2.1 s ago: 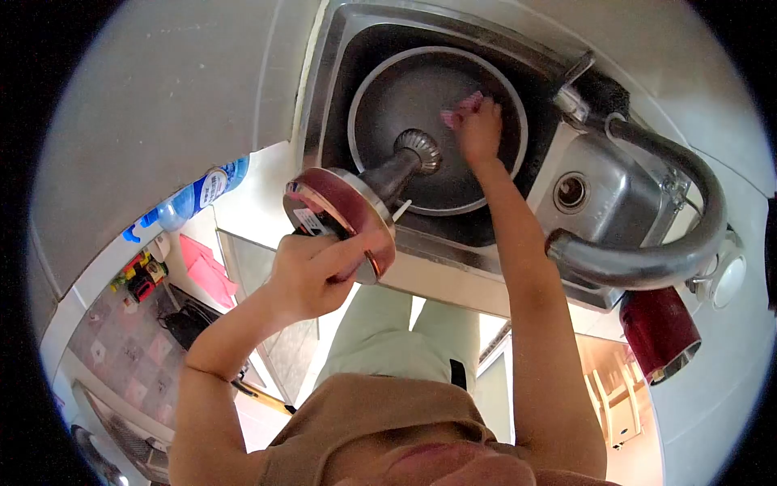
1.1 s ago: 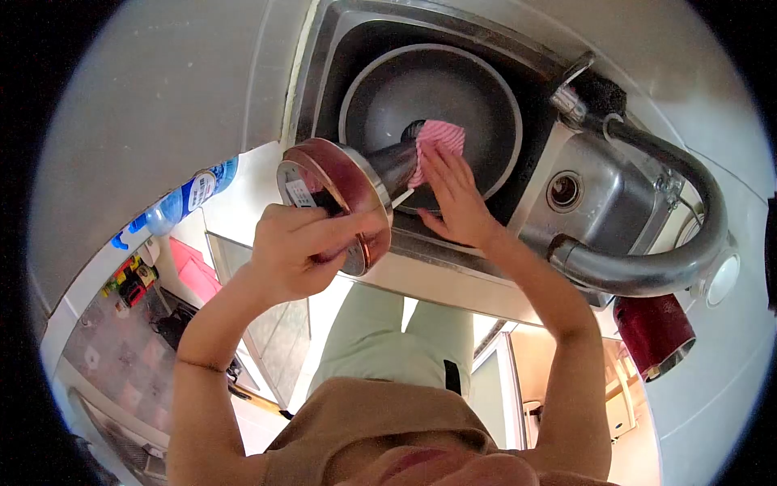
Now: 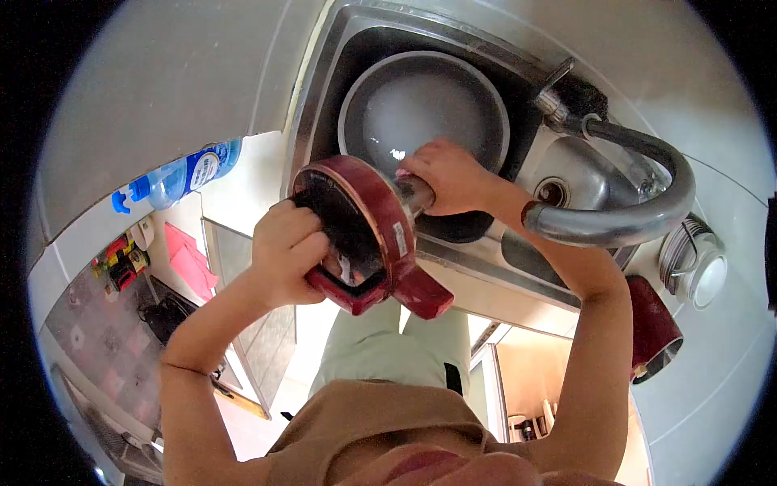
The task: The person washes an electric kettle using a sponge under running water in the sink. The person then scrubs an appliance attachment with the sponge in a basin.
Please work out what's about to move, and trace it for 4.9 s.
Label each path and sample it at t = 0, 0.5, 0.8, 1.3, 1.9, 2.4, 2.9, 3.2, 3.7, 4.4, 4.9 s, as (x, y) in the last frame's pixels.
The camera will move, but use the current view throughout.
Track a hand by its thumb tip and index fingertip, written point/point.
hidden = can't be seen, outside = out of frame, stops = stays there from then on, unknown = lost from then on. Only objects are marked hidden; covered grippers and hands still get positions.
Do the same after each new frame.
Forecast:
red and steel blender head attachment: (376, 219) (373, 215) (373, 218) (323, 213) (325, 203) (323, 211) (326, 222) (314, 214) (303, 220) (321, 209) (347, 234)
pink striped sponge cloth: (410, 166) (427, 141) (403, 171) (435, 115) (412, 119) (415, 121) (431, 144) (427, 115) (415, 131) (399, 136) (424, 137)
left hand: (321, 260)/(319, 255) (297, 273)/(282, 227) (305, 225)/(295, 232) (294, 255)/(295, 241) (299, 253)/(305, 237) (289, 242)/(301, 240) (291, 253)/(311, 262) (283, 251)/(302, 259) (276, 256)/(293, 257) (278, 238)/(290, 235) (291, 274)/(285, 254)
right hand: (424, 193)/(410, 173) (424, 185)/(412, 162) (418, 198)/(404, 172) (425, 129)/(431, 119) (442, 114)/(418, 119) (440, 115)/(416, 116) (444, 141)/(436, 127) (428, 127)/(432, 117) (438, 110)/(413, 115) (409, 138)/(396, 137) (442, 144)/(419, 142)

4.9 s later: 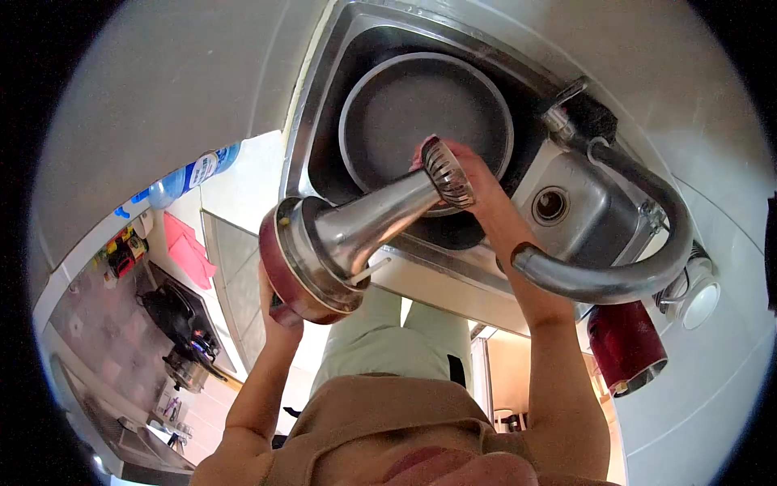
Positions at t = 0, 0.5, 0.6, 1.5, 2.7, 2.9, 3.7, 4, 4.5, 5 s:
red and steel blender head attachment: (344, 237) (331, 225) (341, 220) (340, 183) (363, 197) (369, 203) (355, 200) (337, 196) (337, 188) (351, 198)
pink striped sponge cloth: (424, 149) (407, 161) (409, 157) (431, 126) (389, 153) (458, 141) (432, 179) (451, 125) (376, 158) (374, 149)
left hand: (287, 276)/(282, 254) (273, 234)/(277, 221) (288, 242)/(280, 233) (308, 212)/(293, 202) (331, 232)/(326, 218) (331, 257)/(335, 238) (304, 216)/(305, 207) (296, 223)/(283, 212) (311, 217)/(292, 209) (328, 243)/(313, 213)
right hand: (441, 158)/(419, 153) (424, 151)/(408, 155) (429, 165)/(414, 167) (431, 137)/(432, 133) (400, 158)/(395, 152) (446, 144)/(447, 144) (440, 149)/(439, 144) (438, 135)/(448, 115) (401, 156)/(393, 145) (392, 154)/(379, 139)

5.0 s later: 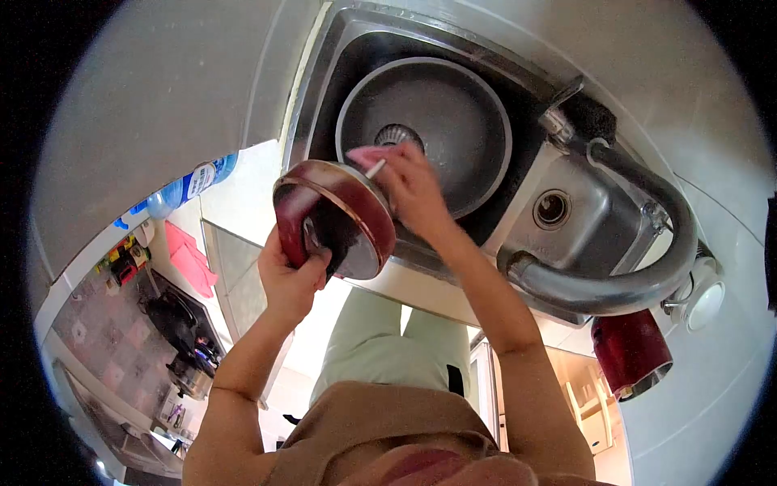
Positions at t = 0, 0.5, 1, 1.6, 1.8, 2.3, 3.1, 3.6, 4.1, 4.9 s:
red and steel blender head attachment: (346, 207) (338, 214) (336, 219) (360, 265) (373, 257) (420, 247) (408, 236) (397, 265) (404, 292) (377, 243)
pink striped sponge cloth: (369, 157) (460, 134) (433, 136) (538, 113) (530, 112) (523, 113) hidden hidden (455, 201) (423, 206)
chrome faucet lever: (566, 92) (566, 92) (566, 92) (576, 89) (571, 85) (560, 77) (557, 91) stops
left hand: (324, 252)/(307, 222) (312, 256)/(301, 231) (313, 264)/(302, 237) (319, 289)/(294, 226) (305, 272)/(303, 239) (347, 244)/(327, 255) (343, 249)/(324, 255) (321, 288)/(322, 236) (336, 294)/(361, 273) (313, 245)/(304, 236)
right hand: (386, 161)/(373, 147) (458, 129)/(467, 118) (427, 141)/(433, 130) (546, 94)/(548, 104) (551, 83)/(550, 97) (544, 77)/(539, 99) (434, 187)/(433, 180) (438, 186)/(440, 187) (462, 186)/(443, 179) (428, 198)/(416, 177)

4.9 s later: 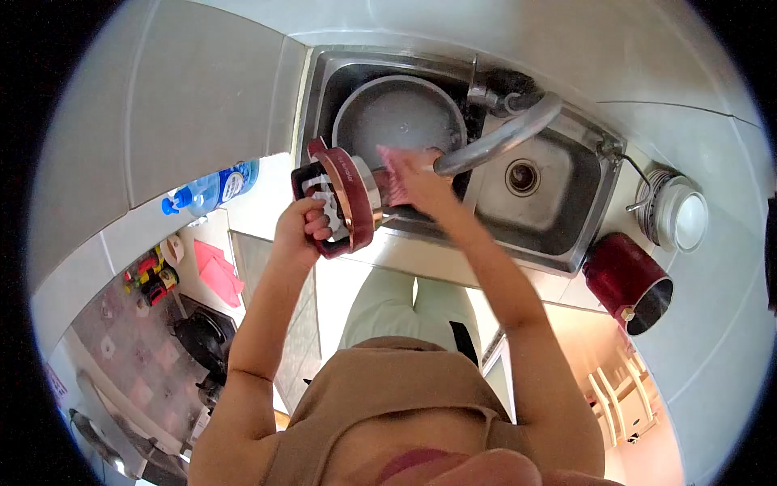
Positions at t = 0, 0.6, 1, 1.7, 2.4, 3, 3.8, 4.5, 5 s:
red and steel blender head attachment: (364, 194) (377, 170) (385, 190) (368, 204) (341, 200) (332, 206) (338, 215) (325, 221) (336, 220)
pink striped sponge cloth: (392, 166) (395, 158) (392, 153) (418, 154) (419, 152) (423, 179) (413, 129) stops
left hand: (321, 200)/(315, 195) (332, 195)/(323, 188) (344, 206)/(336, 188) (327, 237)/(325, 191) (287, 237)/(289, 212) (291, 222)/(298, 221) (288, 232)/(275, 225) (284, 243)/(278, 234) (296, 242)/(288, 234)
right hand: (394, 159)/(387, 152) (395, 165)/(396, 145) (395, 146)/(387, 147) (411, 148)/(413, 147) (431, 142)/(412, 146) (417, 147)/(405, 149) (410, 169)/(408, 169) (394, 151)/(390, 158) (405, 151)/(398, 154)

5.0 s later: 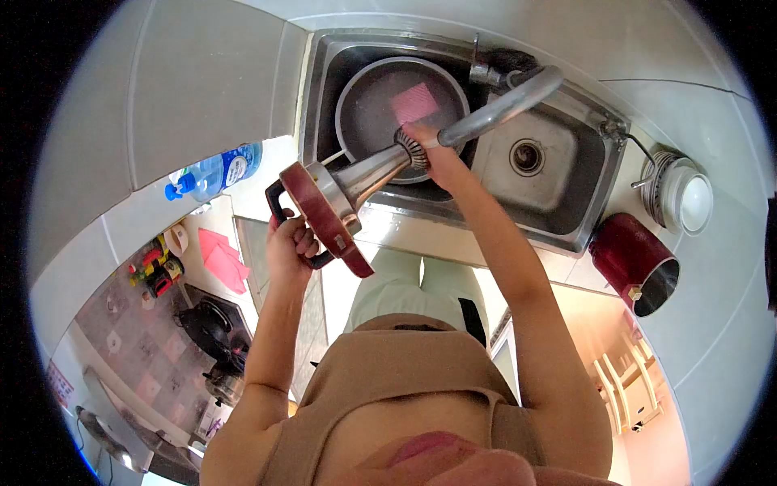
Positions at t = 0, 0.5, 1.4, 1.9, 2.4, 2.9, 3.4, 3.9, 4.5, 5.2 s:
red and steel blender head attachment: (340, 197) (348, 201) (338, 200) (340, 203) (356, 192) (333, 195) (330, 206) (333, 209) (318, 213) (344, 192)
left hand: (300, 220)/(292, 212) (307, 221)/(295, 221) (303, 223)/(292, 225) (305, 225)/(295, 231) (319, 217)/(307, 226) (292, 199)/(307, 190) (275, 202)/(305, 182) (278, 206)/(311, 188) (287, 216)/(306, 201) (308, 212)/(298, 212)
right hand: (408, 128)/(402, 131) (421, 131)/(410, 139) (397, 132)/(394, 141) (387, 137)/(402, 132) (427, 53)/(461, 46) (418, 144)/(403, 127) (395, 197)/(388, 147) (390, 200)/(385, 144) (395, 179)/(382, 142) (464, 50)/(476, 56)

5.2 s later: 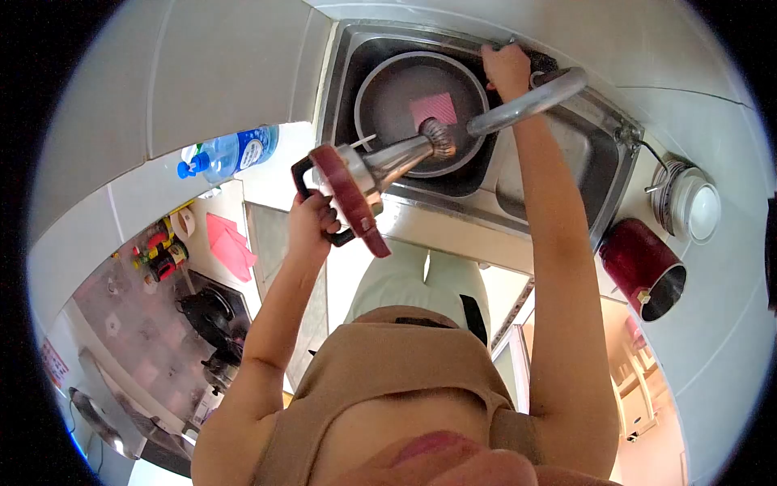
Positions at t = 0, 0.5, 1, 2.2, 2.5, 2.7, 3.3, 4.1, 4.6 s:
red and steel blender head attachment: (364, 179) (425, 159) (431, 151) (412, 157) (410, 161) (406, 161) (412, 158) (416, 167) (393, 166)
left hand: (326, 197)/(316, 197) (381, 174)/(369, 172) (391, 164)/(378, 166) (371, 173)/(355, 167) (361, 175)/(353, 161) (353, 168)/(351, 151) (364, 168)/(356, 171) (367, 177)/(359, 154) (341, 195)/(318, 142)
right hand: (489, 48)/(500, 55) (494, 50)/(499, 56) (482, 59)/(495, 49) (430, 119)/(438, 121) (414, 135)/(417, 136) (415, 134)/(418, 133) (421, 124)/(410, 122) (404, 140)/(399, 132) (462, 113)/(453, 115)

